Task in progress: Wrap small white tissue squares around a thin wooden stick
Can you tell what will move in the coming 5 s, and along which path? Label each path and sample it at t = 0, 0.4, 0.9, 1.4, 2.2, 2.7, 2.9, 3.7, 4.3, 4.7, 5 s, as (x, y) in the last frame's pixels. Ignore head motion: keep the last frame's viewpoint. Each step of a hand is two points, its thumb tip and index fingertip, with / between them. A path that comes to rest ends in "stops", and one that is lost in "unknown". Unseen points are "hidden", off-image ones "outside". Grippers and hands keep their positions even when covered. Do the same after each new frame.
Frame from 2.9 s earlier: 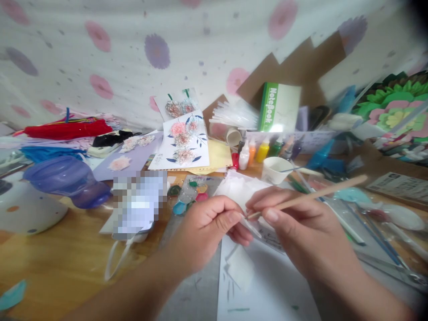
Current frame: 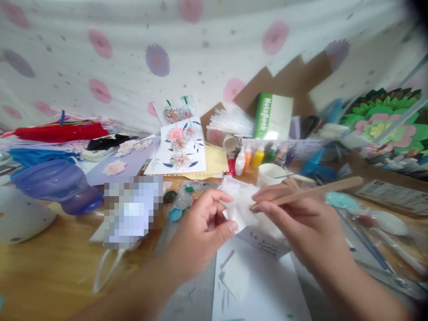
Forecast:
thin wooden stick: (308, 193) (300, 180) (310, 216) (297, 210) (315, 182) (338, 204) (310, 214) (302, 204) (301, 203) (301, 195) (302, 184)
small stack of white tissue squares: (235, 215) (227, 205) (234, 208) (231, 213) (237, 219) (240, 215) (234, 213) (237, 224) (241, 224) (234, 221) (228, 212)
left hand: (236, 222)/(230, 207) (226, 209)/(221, 200) (234, 212)/(227, 202) (233, 213)/(228, 202) (231, 222)/(226, 207) (233, 218)/(227, 206) (235, 216)/(229, 206) (231, 215)/(232, 213) (227, 220)/(236, 227) (224, 218)/(233, 224) (217, 210)/(223, 214)
right hand: (259, 203)/(256, 211) (266, 192)/(264, 196) (254, 223)/(247, 226) (247, 224)/(245, 234) (270, 190)/(268, 192) (267, 204)/(261, 211) (246, 227)/(243, 236) (252, 218)/(248, 222) (252, 213)/(248, 215) (259, 199)/(254, 205) (271, 191)/(267, 196)

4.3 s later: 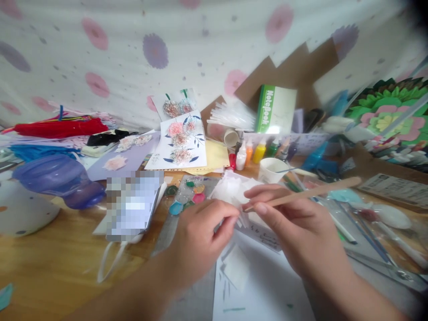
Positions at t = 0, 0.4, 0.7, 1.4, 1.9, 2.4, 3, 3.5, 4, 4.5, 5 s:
thin wooden stick: (304, 195) (303, 188) (304, 177) (276, 180) (319, 199) (319, 194) (320, 208) (319, 212) (320, 212) (320, 215) (316, 223)
small stack of white tissue squares: (241, 218) (234, 214) (228, 206) (221, 199) (227, 208) (236, 218) (236, 220) (236, 222) (234, 222) (233, 222) (231, 219)
left hand: (227, 214)/(237, 221) (224, 211)/(234, 218) (217, 204)/(224, 208) (216, 195)/(218, 190) (227, 209)/(224, 211) (231, 211)/(235, 215) (233, 215)/(236, 225) (237, 216)/(235, 225) (238, 217)/(232, 222) (238, 218)/(233, 224) (236, 219)/(236, 224)
right hand: (253, 206)/(248, 208) (260, 193)/(255, 199) (272, 185)/(268, 189) (249, 186)/(249, 191) (265, 206)/(260, 210) (272, 203)/(271, 205) (261, 219)/(257, 219) (257, 219)/(250, 219) (264, 219)/(255, 221) (260, 219)/(253, 222) (257, 223)/(252, 223)

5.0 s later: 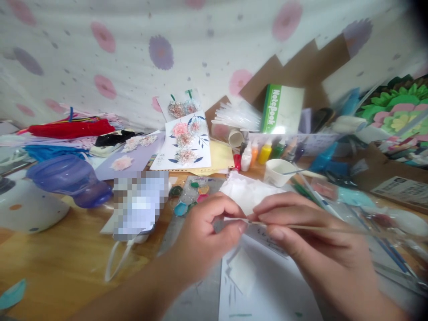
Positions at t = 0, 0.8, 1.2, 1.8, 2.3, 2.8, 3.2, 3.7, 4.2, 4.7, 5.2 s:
thin wooden stick: (331, 230) (336, 228) (337, 231) (340, 227) (307, 258) (324, 257) (330, 232) (337, 233) (331, 222) (331, 223) (336, 232)
small stack of white tissue squares: (238, 222) (241, 224) (242, 224) (244, 217) (241, 218) (238, 216) (243, 218) (247, 221) (247, 224) (247, 225) (244, 220)
left hand: (243, 222)/(243, 227) (245, 224)/(245, 229) (249, 227)/(244, 230) (235, 216)/(230, 206) (245, 216)/(238, 225) (231, 203)/(234, 218) (238, 210)/(236, 222) (244, 217)/(243, 223) (242, 216)/(238, 227) (243, 218)/(239, 229) (245, 223)/(238, 229)
right hand: (266, 227)/(261, 228) (271, 234)/(270, 232) (268, 233)/(264, 234) (269, 221)/(264, 222) (269, 241)/(251, 236) (261, 231)/(247, 229) (267, 224)/(258, 224) (260, 224)/(254, 224) (262, 222)/(257, 227) (260, 220)/(253, 224) (257, 223)/(250, 222)

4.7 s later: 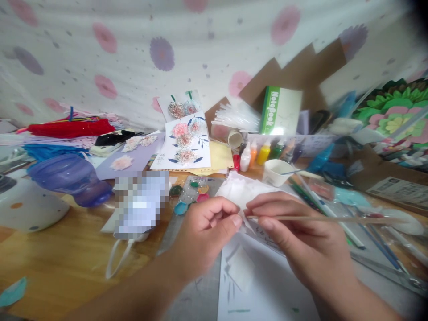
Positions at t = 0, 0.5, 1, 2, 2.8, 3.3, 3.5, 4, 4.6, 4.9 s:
thin wooden stick: (324, 219) (329, 227) (320, 214) (302, 188) (318, 206) (341, 186) (306, 202) (306, 197) (343, 174) (329, 168)
small stack of white tissue squares: (246, 222) (243, 217) (243, 223) (229, 201) (240, 211) (231, 198) (236, 205) (242, 209) (227, 194) hidden
left hand: (242, 216)/(238, 227) (244, 221)/(237, 227) (240, 216)/(235, 227) (221, 202)/(224, 212) (235, 209)/(237, 218) (227, 201)/(229, 209) (232, 206)/(236, 216) (237, 209)/(239, 219) (225, 197)/(230, 203) (222, 200)/(235, 197)
right hand: (258, 217)/(252, 221) (255, 220)/(249, 219) (258, 217)/(251, 220) (270, 191)/(267, 196) (261, 207)/(256, 212) (275, 190)/(271, 193) (256, 211)/(252, 213) (260, 204)/(258, 207) (290, 177)/(286, 181) (291, 172)/(284, 180)

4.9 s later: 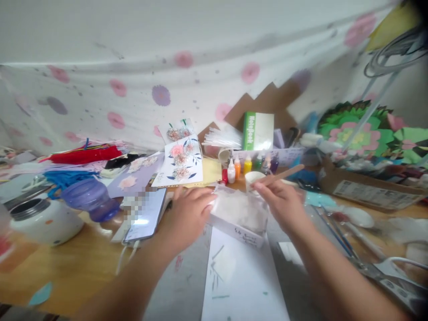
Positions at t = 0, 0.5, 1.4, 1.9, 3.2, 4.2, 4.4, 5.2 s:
thin wooden stick: (280, 177) (342, 231) (350, 261) (270, 186) (265, 198) (271, 206) (269, 207) (274, 212)
small stack of white tissue squares: (225, 264) (218, 278) (211, 214) (211, 195) (220, 210) (219, 211) (219, 211) (216, 209)
left hand: (208, 206)/(219, 204) (231, 263)/(227, 248) (216, 209)/(214, 215) (220, 197)/(220, 200) (228, 212)/(228, 216) (225, 208)/(226, 210) stops
right hand: (255, 182)/(253, 187) (294, 225)/(295, 230) (312, 256)/(313, 269) (241, 194)/(240, 192) (239, 205)/(234, 206) (239, 211)/(235, 209) (239, 210)/(234, 210) (239, 214)/(236, 215)

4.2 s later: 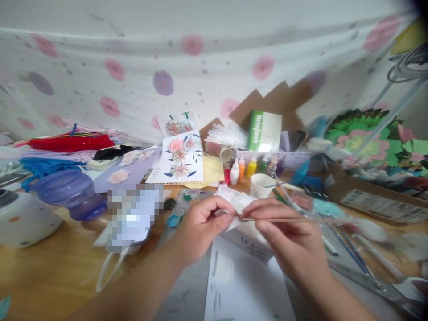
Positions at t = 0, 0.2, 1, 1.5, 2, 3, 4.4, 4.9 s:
thin wooden stick: (298, 220) (294, 220) (302, 228) (307, 228) (337, 232) hidden (294, 223) (285, 218)
small stack of white tissue squares: (231, 221) (231, 221) (229, 215) (228, 217) (224, 217) (224, 219) (235, 233) (232, 228)
left hand: (233, 216)/(233, 219) (232, 215)/(232, 218) (237, 218)/(232, 220) (236, 220)/(232, 223) (236, 222)/(228, 227) (241, 224)/(232, 219) (248, 242)/(240, 243) (243, 233)/(233, 233)
right hand: (253, 222)/(251, 221) (252, 220)/(249, 221) (253, 226)/(254, 228) (253, 225)/(251, 229) (267, 235)/(259, 243) unknown

